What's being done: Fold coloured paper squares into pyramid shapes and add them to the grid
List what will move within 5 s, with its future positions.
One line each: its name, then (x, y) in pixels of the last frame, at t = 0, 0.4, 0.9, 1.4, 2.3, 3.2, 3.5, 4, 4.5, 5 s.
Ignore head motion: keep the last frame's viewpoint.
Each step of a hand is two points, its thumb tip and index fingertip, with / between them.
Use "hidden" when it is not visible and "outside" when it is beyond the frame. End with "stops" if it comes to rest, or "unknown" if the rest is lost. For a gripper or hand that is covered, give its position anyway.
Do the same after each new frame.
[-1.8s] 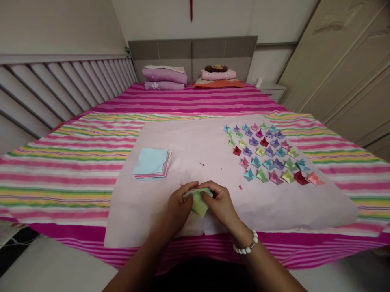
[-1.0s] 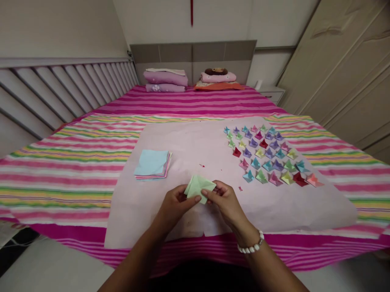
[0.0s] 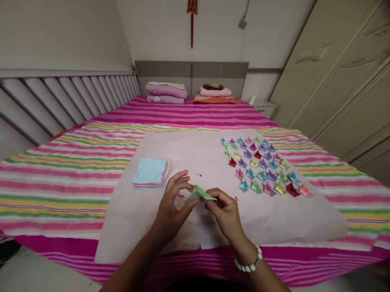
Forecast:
light green origami paper: (200, 195) (199, 196) (198, 198) (195, 199) (195, 202) (193, 201) (193, 203) (196, 202) (195, 200) (197, 207)
left hand: (194, 199)/(193, 190) (192, 201)/(189, 194) (193, 201)/(193, 195) (193, 204)/(195, 194) (191, 208)/(200, 203) (194, 207)/(194, 197) (193, 205)/(196, 202) (190, 198)/(192, 197) (191, 200)/(193, 199) (192, 204)/(195, 194)
right hand: (205, 200)/(204, 199) (205, 201)/(204, 200) (205, 201)/(203, 201) (198, 202)/(200, 202) (199, 204)/(198, 201) (197, 204)/(200, 186) (197, 203)/(195, 196) (200, 199)/(203, 201) (198, 202)/(200, 205) (200, 198)/(200, 204)

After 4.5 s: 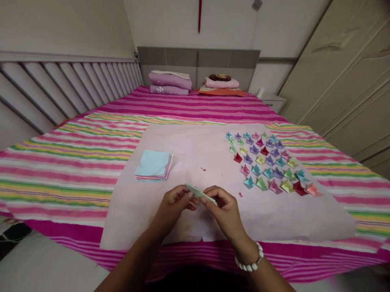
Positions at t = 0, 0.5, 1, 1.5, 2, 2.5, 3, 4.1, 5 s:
light green origami paper: (200, 195) (201, 201) (203, 205) (201, 201) (200, 194) (201, 198) (197, 198) (195, 197) (198, 205)
left hand: (196, 194)/(197, 193) (197, 199)/(199, 189) (198, 203)/(199, 188) (196, 200)/(197, 186) (199, 197)/(197, 183) (196, 197)/(200, 187) (200, 199)/(203, 188) (199, 195)/(197, 188) (189, 198)/(201, 199)
right hand: (202, 197)/(205, 200) (205, 193)/(205, 199) (205, 194)/(206, 202) (203, 198)/(202, 197) (202, 197)/(201, 199) (205, 196)/(202, 191) (204, 200)/(197, 194) (205, 193)/(201, 189) (203, 197)/(202, 198)

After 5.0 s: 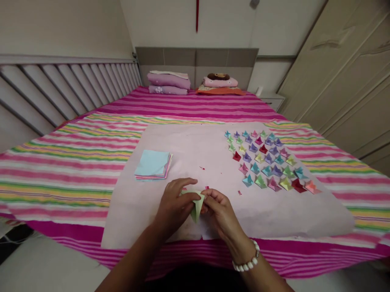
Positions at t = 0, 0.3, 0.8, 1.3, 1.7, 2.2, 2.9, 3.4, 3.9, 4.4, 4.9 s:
light green origami paper: (197, 204) (196, 206) (194, 206) (191, 200) (187, 208) (193, 205) (190, 205) (193, 197) (193, 195) (194, 195) (192, 198)
left hand: (188, 197)/(199, 198) (190, 197)/(199, 199) (191, 197)/(198, 200) (191, 198)/(194, 186) (195, 195)/(191, 190) (197, 198)/(194, 198) (195, 194)/(194, 195) (196, 195)/(198, 194) (188, 183)/(195, 189) (195, 197)/(196, 195) (189, 188)/(193, 197)
right hand: (201, 195)/(201, 196) (201, 195)/(200, 199) (202, 193)/(198, 192) (200, 198)/(199, 198) (201, 201)/(198, 194) (197, 206)/(198, 192) (197, 209)/(194, 206) (198, 198)/(199, 203) (198, 196)/(201, 201) (196, 200)/(198, 203) (194, 202)/(195, 203)

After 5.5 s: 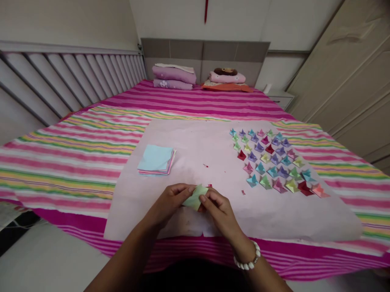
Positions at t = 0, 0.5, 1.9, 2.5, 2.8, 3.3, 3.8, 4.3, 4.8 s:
left hand: (195, 187)/(201, 190) (200, 200)/(198, 196) (195, 199)/(192, 200) (196, 210)/(200, 211) (196, 214)/(201, 214) (194, 209)/(198, 208) (192, 196)/(190, 190) (197, 194)/(191, 187) (195, 198)/(196, 187)
right hand: (201, 196)/(201, 208) (200, 197)/(200, 207) (202, 198)/(203, 197) (196, 201)/(198, 195) (197, 203)/(194, 194) (202, 196)/(201, 195) (200, 196)/(197, 190) (198, 198)/(199, 196) (196, 200)/(200, 204)

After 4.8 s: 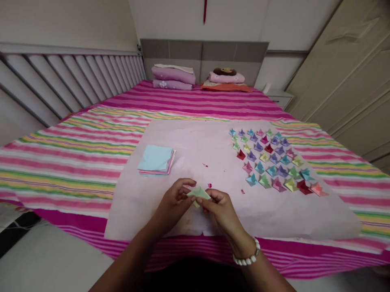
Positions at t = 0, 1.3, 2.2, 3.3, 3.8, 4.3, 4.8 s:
left hand: (195, 197)/(196, 186) (200, 199)/(189, 197) (198, 197)/(200, 191) (200, 198)/(205, 200) (198, 195)/(191, 201) (196, 189)/(196, 190) (195, 191)/(193, 190)
right hand: (196, 199)/(200, 203) (198, 197)/(198, 200) (200, 195)/(206, 200) (202, 199)/(204, 197) (206, 193)/(204, 194) (204, 194)/(203, 194) (203, 191)/(202, 196)

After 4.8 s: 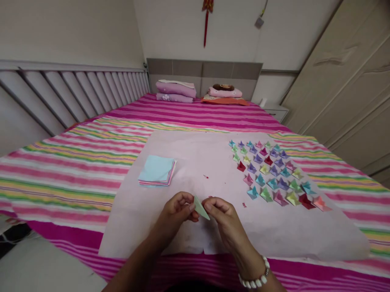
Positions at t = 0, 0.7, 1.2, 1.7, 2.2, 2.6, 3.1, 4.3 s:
left hand: (196, 204)/(194, 202) (202, 207)/(195, 205) (197, 208)/(197, 200) (197, 211)/(203, 205) (199, 206)/(199, 205) (200, 203)/(194, 190) (198, 199)/(197, 209) (203, 215)/(201, 211)
right hand: (204, 204)/(203, 209) (201, 208)/(199, 209) (204, 207)/(200, 206) (206, 200)/(203, 202) (200, 209)/(202, 215) (196, 212)/(196, 223) (194, 213)/(196, 226) (203, 214)/(205, 210)

